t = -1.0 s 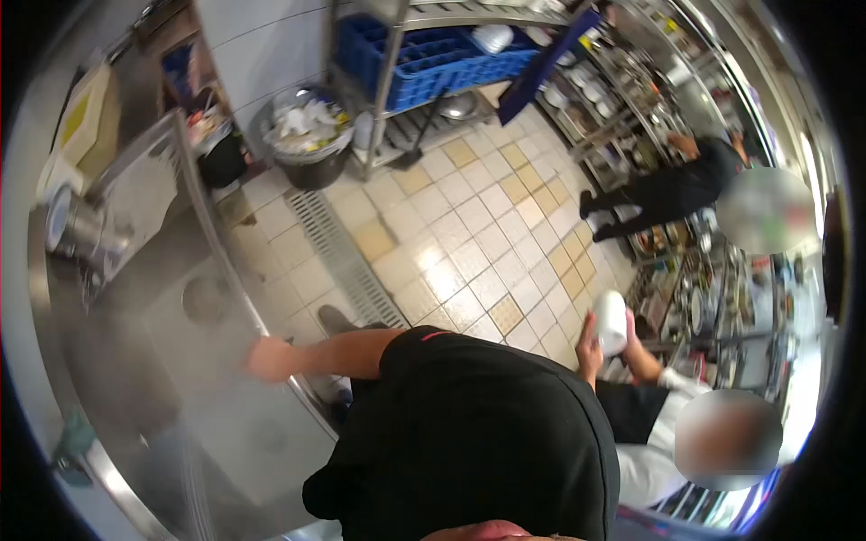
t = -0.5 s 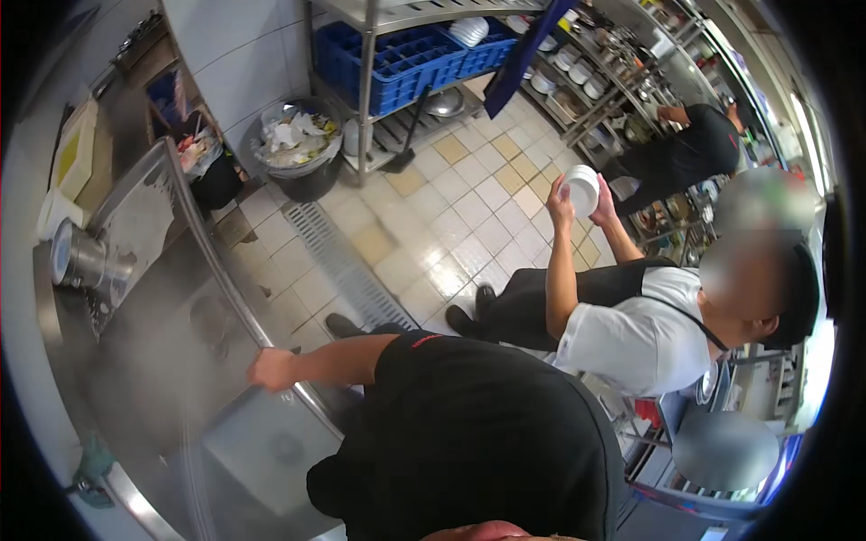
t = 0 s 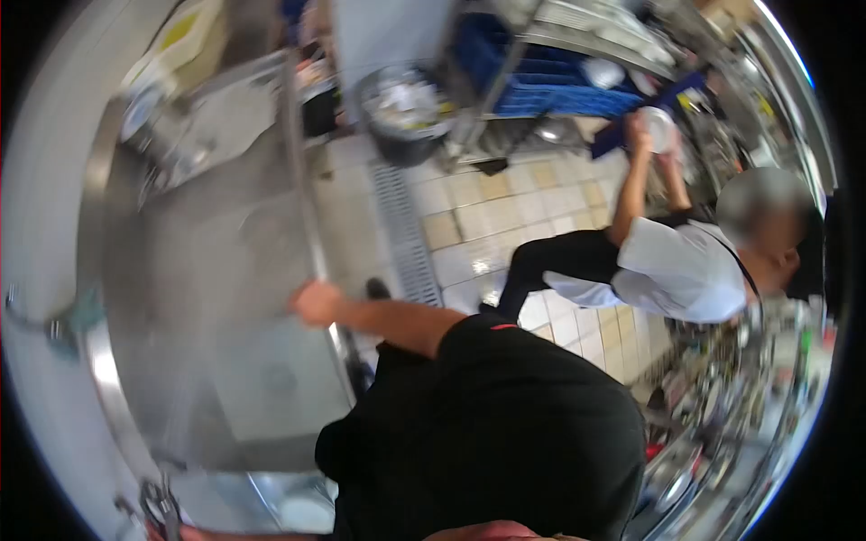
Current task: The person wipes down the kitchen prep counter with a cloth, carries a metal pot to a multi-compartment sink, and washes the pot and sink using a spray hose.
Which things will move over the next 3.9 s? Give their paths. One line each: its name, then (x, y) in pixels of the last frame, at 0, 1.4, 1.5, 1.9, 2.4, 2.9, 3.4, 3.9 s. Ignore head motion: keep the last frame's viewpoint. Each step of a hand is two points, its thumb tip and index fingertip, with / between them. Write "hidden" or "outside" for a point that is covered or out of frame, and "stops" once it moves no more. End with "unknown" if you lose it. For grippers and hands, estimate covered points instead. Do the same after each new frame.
metal spray nozzle on hose: (161, 514) (167, 507) (167, 508) (167, 509) (170, 510) outside outside outside
left hand: (147, 534)/(144, 528) outside outside outside outside outside outside unknown
right hand: (311, 313)/(302, 308) (297, 307)/(300, 308) (297, 308)/(299, 308) (294, 308)/(297, 309) (296, 309)/(297, 308) (296, 314)/(298, 309) (239, 482)/(212, 467) outside

